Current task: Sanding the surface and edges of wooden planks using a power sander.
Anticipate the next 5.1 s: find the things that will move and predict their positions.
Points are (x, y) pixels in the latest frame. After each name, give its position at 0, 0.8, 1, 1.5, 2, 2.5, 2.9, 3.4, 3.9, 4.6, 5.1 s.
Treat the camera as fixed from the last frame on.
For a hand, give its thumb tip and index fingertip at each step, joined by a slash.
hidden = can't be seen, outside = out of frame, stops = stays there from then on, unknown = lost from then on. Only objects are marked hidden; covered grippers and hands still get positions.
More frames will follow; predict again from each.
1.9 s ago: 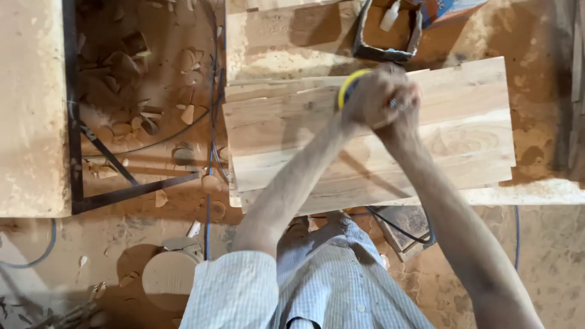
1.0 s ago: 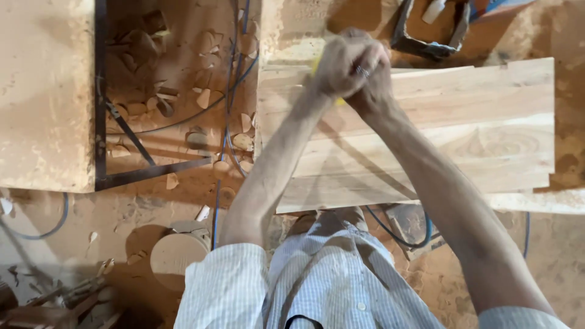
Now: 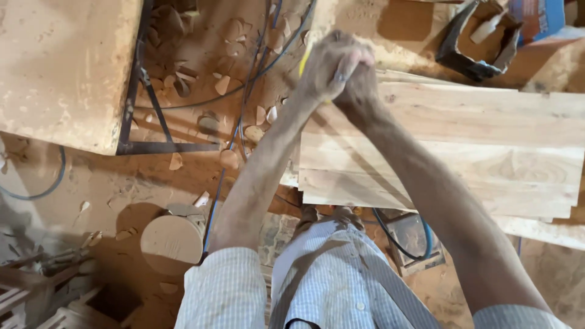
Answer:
yellow and black pneumatic orbital sander: (324, 72) (308, 97) (329, 88) (352, 86) (306, 127) (407, 131) (540, 139) (522, 113) (384, 81) (381, 99) (302, 118)
left hand: (352, 57)/(365, 63) (322, 79)/(339, 80) (350, 87)/(373, 83) (388, 85)/(394, 89) (318, 121)/(334, 118) (443, 117)/(440, 130) outside outside (431, 69)/(429, 72) (434, 101)/(425, 110) (325, 110)/(333, 113)
right hand: (325, 72)/(333, 62) (305, 86)/(304, 67) (327, 89)/(335, 71) (333, 74)/(348, 60) (281, 121)/(280, 105) (385, 124)/(392, 113) (524, 135)/(535, 131) (525, 125)/(531, 118) (407, 98)/(414, 87) (374, 113)/(389, 97) (282, 106)/(290, 92)

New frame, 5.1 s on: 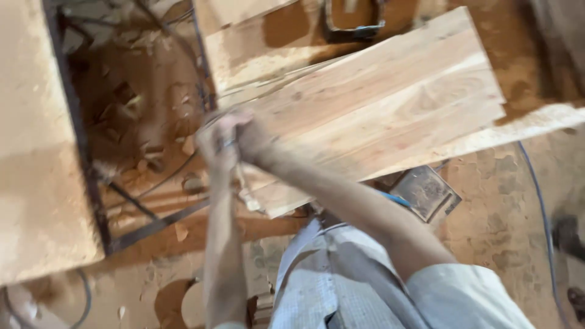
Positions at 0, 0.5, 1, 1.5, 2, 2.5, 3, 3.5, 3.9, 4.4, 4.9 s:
yellow and black pneumatic orbital sander: (230, 139) (343, 125) (465, 71) (473, 59) (447, 55) (441, 58) (418, 48) (403, 60) (400, 75) (371, 72) (378, 75)
light wooden plank panel: (361, 117) (357, 110) (343, 105) (337, 111) (343, 110) (340, 99) (345, 103) (348, 97) (345, 97) (348, 92) (347, 91)
left hand: (231, 123)/(246, 122) (288, 172)/(269, 158) (275, 139)/(252, 124) (270, 148)/(247, 132) (274, 149)/(250, 133) (275, 136)/(249, 119) stops
right hand: (217, 139)/(216, 125) (331, 121)/(331, 109) (466, 56)/(473, 55) (477, 42)/(486, 40) (449, 35)/(456, 34) (445, 42)/(452, 41) (422, 26)/(429, 22) (409, 41)/(417, 41) (405, 54)/(413, 54) (376, 48)/(382, 49) (382, 57)/(390, 57)

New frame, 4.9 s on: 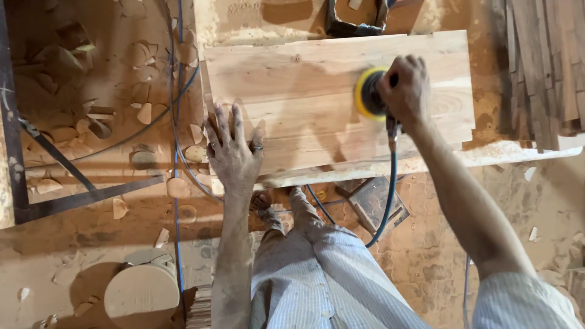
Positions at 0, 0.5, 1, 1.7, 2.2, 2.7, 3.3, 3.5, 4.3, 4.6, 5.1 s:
yellow and black pneumatic orbital sander: (378, 92) (353, 61) (353, 71) (310, 86) (315, 87) (331, 72) (286, 67) (291, 67) (263, 81) (243, 86) (219, 77)
light wooden plank panel: (340, 101) (341, 103) (336, 105) (333, 102) (333, 102) (329, 102) (331, 104) (334, 97) (334, 98) (334, 97) (324, 99)
left hand: (262, 128)/(235, 105) (261, 132)/(238, 108) (262, 129)/(237, 106) (262, 130)/(233, 107) (261, 130)/(235, 106) (262, 132)/(236, 108) (259, 134)/(236, 111) (254, 141)/(233, 118) (242, 143)/(232, 124) (243, 144)/(234, 125) (230, 144)/(201, 131)
right hand: (386, 75)/(394, 77) (359, 40)/(366, 39) (364, 50)/(368, 50) (313, 68)/(319, 67) (320, 67)/(326, 67) (342, 51)/(346, 53) (287, 46)/(292, 42) (294, 47)/(299, 43) (262, 61)/(267, 58) (241, 65)/(245, 61) (210, 57)/(215, 54)

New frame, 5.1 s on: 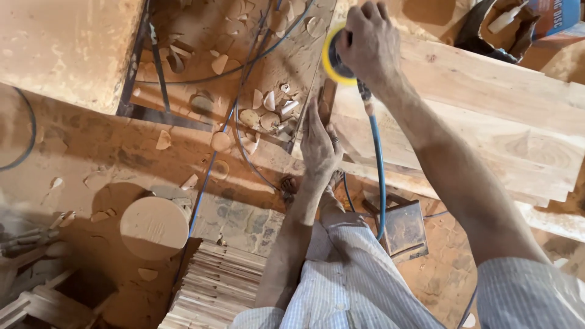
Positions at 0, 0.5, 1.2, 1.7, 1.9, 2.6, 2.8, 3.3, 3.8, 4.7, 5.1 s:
yellow and black pneumatic orbital sander: (346, 54) (344, 65) (388, 93) (434, 98) (446, 123) (353, 98) (397, 96) (499, 118) (528, 116) (562, 139) (569, 172)
light wooden plank panel: (454, 110) (463, 107) (469, 118) (470, 117) (472, 119) (462, 119) (463, 117) (448, 126) (452, 123) (429, 124) (414, 116)
left hand: (330, 122)/(312, 99) (317, 116)/(302, 97) (321, 121)/(314, 104) (321, 124)/(318, 109) (323, 125)/(320, 109) (311, 122)/(306, 111) (316, 122)/(316, 108) (313, 125)/(314, 109) (315, 126)/(317, 108) (310, 131)/(314, 118) (308, 127)/(312, 116)
right hand: (348, 32)/(355, 30) (343, 42)/(348, 38) (395, 72)/(402, 70) (444, 82)/(454, 83) (463, 103)/(470, 106) (351, 79)/(351, 74) (399, 74)/(400, 69) (513, 99)/(522, 99) (541, 99)/(548, 99) outside (581, 167)/outside

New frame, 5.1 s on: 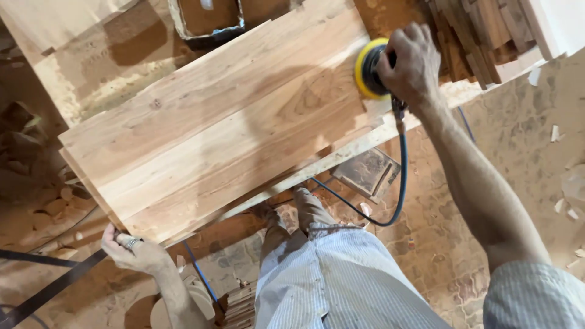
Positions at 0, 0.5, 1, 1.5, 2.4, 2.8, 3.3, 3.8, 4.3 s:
yellow and black pneumatic orbital sander: (380, 69) (383, 99) (359, 83) (330, 89) (290, 114) (374, 75) (313, 125) (238, 168) (386, 97)
left hand: (120, 234)/(117, 221) (119, 230)/(117, 220) (119, 225)/(115, 215) (121, 224)/(116, 216) (124, 222)/(120, 215) (125, 222)/(118, 215) (125, 222)/(119, 215) (119, 225)/(119, 218) (129, 222)/(122, 216)
right hand: (384, 56)/(393, 54) (385, 87)/(394, 84) (366, 65)/(373, 65) (331, 68)/(340, 66) (287, 98)/(296, 95) (388, 50)/(392, 50) (317, 110)/(325, 109) (227, 160)/(233, 151) (399, 72)/(404, 74)

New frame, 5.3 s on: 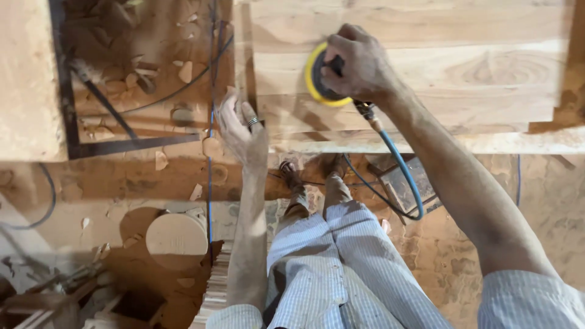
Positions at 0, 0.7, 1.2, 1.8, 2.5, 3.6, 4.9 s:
yellow and black pneumatic orbital sander: (332, 74) (369, 109) (447, 121) (368, 106) (283, 107) (445, 125) (291, 141)
light wooden plank panel: (407, 62) (362, 73) stops
left hand: (243, 103)/(235, 96) (402, 90)/(412, 89) (492, 105)/(494, 94) (391, 86)/(399, 76) (273, 89)/(285, 74) (486, 106)/(489, 102) (287, 142)/(294, 128)
right hand: (327, 68)/(332, 57) (381, 126)/(409, 97) (461, 137)/(495, 113) (396, 126)/(408, 89) (307, 113)/(308, 75) (462, 144)/(485, 109) (308, 155)/(308, 127)

